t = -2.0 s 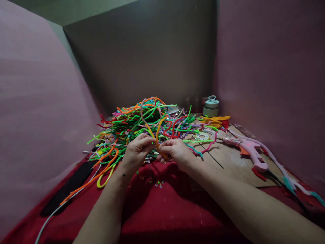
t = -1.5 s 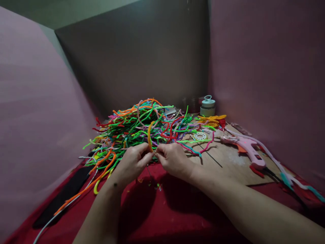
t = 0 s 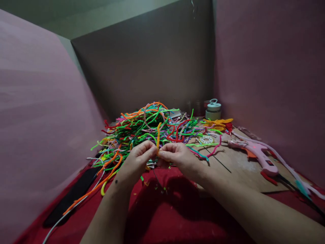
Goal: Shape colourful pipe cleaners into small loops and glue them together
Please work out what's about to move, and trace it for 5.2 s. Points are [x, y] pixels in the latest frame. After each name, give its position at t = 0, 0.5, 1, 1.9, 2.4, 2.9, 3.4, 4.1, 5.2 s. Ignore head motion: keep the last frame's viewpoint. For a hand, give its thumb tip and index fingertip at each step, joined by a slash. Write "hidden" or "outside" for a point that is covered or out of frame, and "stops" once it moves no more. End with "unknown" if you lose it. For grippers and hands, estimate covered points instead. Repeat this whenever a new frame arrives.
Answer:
yellow-orange pipe cleaner: [158, 142] [164, 142] [162, 150] [161, 151] [160, 153] [161, 150] [162, 149] [163, 156] [164, 155]
left hand: [157, 147]/[155, 154] [159, 148]/[162, 149] [155, 147]/[155, 153] [161, 148]/[159, 151] [159, 147]/[159, 151] [160, 146]/[159, 150] [162, 145]/[161, 148] [162, 146]/[160, 152] [165, 147]/[162, 150]
right hand: [158, 154]/[160, 160] [161, 150]/[162, 156] [165, 145]/[163, 145] [162, 153]/[162, 158] [159, 158]/[163, 164] [162, 156]/[165, 163] [162, 154]/[163, 164] [165, 159]/[159, 162] [161, 160]/[162, 164]

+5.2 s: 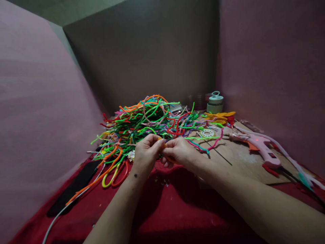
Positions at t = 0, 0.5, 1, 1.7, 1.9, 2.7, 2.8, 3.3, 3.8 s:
yellow-orange pipe cleaner: [164, 148] [171, 136] [174, 133] [173, 135] [171, 136] [166, 136] stops
left hand: [165, 139]/[162, 143] [172, 144]/[172, 150] [173, 149]/[172, 145] [173, 149]/[177, 150] [171, 149]/[175, 151] [162, 143]/[164, 145] [163, 144]/[164, 146] [165, 146]/[169, 146] [163, 140]/[160, 143]
right hand: [161, 152]/[162, 156] [166, 136]/[163, 136] [170, 131]/[171, 132] [169, 137]/[170, 136] [171, 137]/[173, 139] [168, 144]/[166, 146] [169, 144]/[165, 146] [166, 143]/[166, 145] [167, 144]/[163, 143]

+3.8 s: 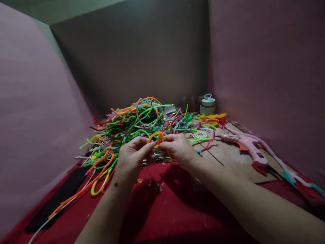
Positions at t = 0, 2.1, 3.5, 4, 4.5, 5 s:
yellow-orange pipe cleaner: [159, 138] [161, 141] [160, 140] [153, 136] [150, 134] [156, 137]
right hand: [160, 147]/[156, 147] [160, 143]/[161, 143] [158, 142]/[158, 144] [154, 154]/[157, 154] [153, 145]/[158, 148] [160, 135]/[163, 139]

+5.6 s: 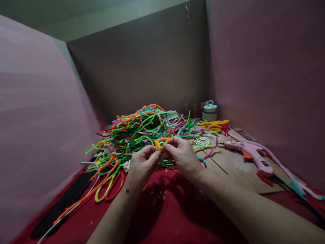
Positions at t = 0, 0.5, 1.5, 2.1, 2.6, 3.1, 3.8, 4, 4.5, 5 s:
yellow-orange pipe cleaner: [160, 143] [159, 145] [158, 146] [165, 152] [166, 153] [165, 153] [167, 156] [167, 155] [160, 149] [159, 147]
left hand: [162, 152]/[161, 156] [162, 154]/[159, 161] [160, 154]/[160, 160] [166, 160]/[166, 164] [163, 156]/[162, 154] [159, 155]/[158, 152] [159, 160]/[165, 159] [163, 158]/[166, 158] [162, 153]/[164, 157] [161, 153]/[162, 155]
right hand: [163, 144]/[166, 147] [162, 149]/[165, 151] [163, 150]/[164, 149] [163, 146]/[165, 146] [162, 143]/[165, 145] [163, 144]/[166, 145] [164, 149]/[167, 151] [164, 146]/[168, 148] [163, 147]/[163, 148] [161, 155]/[160, 152]

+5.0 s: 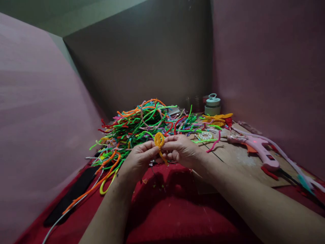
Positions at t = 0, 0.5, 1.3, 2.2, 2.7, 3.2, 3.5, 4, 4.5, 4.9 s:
yellow-orange pipe cleaner: [159, 142] [161, 144] [163, 140] [160, 145] [161, 147] [165, 149] [165, 148] [161, 145] [162, 143] [163, 143]
left hand: [161, 148]/[162, 150] [160, 150]/[161, 153] [163, 146]/[163, 150] [162, 150]/[160, 154] [163, 153]/[164, 157] [164, 152]/[168, 154] [165, 151]/[167, 149] [162, 149]/[165, 147] [163, 147]/[166, 151] [161, 148]/[162, 150]
right hand: [161, 150]/[161, 147] [161, 152]/[160, 151] [162, 146]/[163, 144] [161, 142]/[158, 143] [160, 143]/[160, 147] [162, 142]/[163, 147] [162, 141]/[163, 141] [161, 140]/[163, 142] [161, 140]/[163, 144] [160, 140]/[162, 145]

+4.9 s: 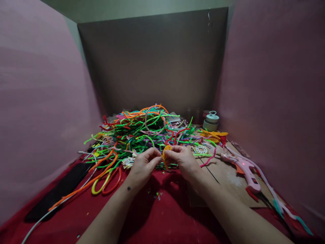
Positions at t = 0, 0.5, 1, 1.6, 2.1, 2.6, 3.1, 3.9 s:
yellow-orange pipe cleaner: [166, 153] [166, 154] [165, 151] [160, 155] [162, 154] [161, 154] [161, 154] [158, 160]
left hand: [163, 157]/[163, 159] [163, 159]/[163, 167] [161, 157]/[162, 160] [165, 156]/[164, 157] [164, 156]/[163, 160] [164, 154]/[163, 158] [165, 155]/[164, 158] [162, 156]/[159, 158]
right hand: [164, 151]/[165, 155] [163, 155]/[163, 155] [164, 156]/[161, 151] [162, 160]/[163, 156] [166, 160]/[165, 159] [164, 158]/[164, 156] [164, 159]/[164, 161] [160, 165]/[161, 168]

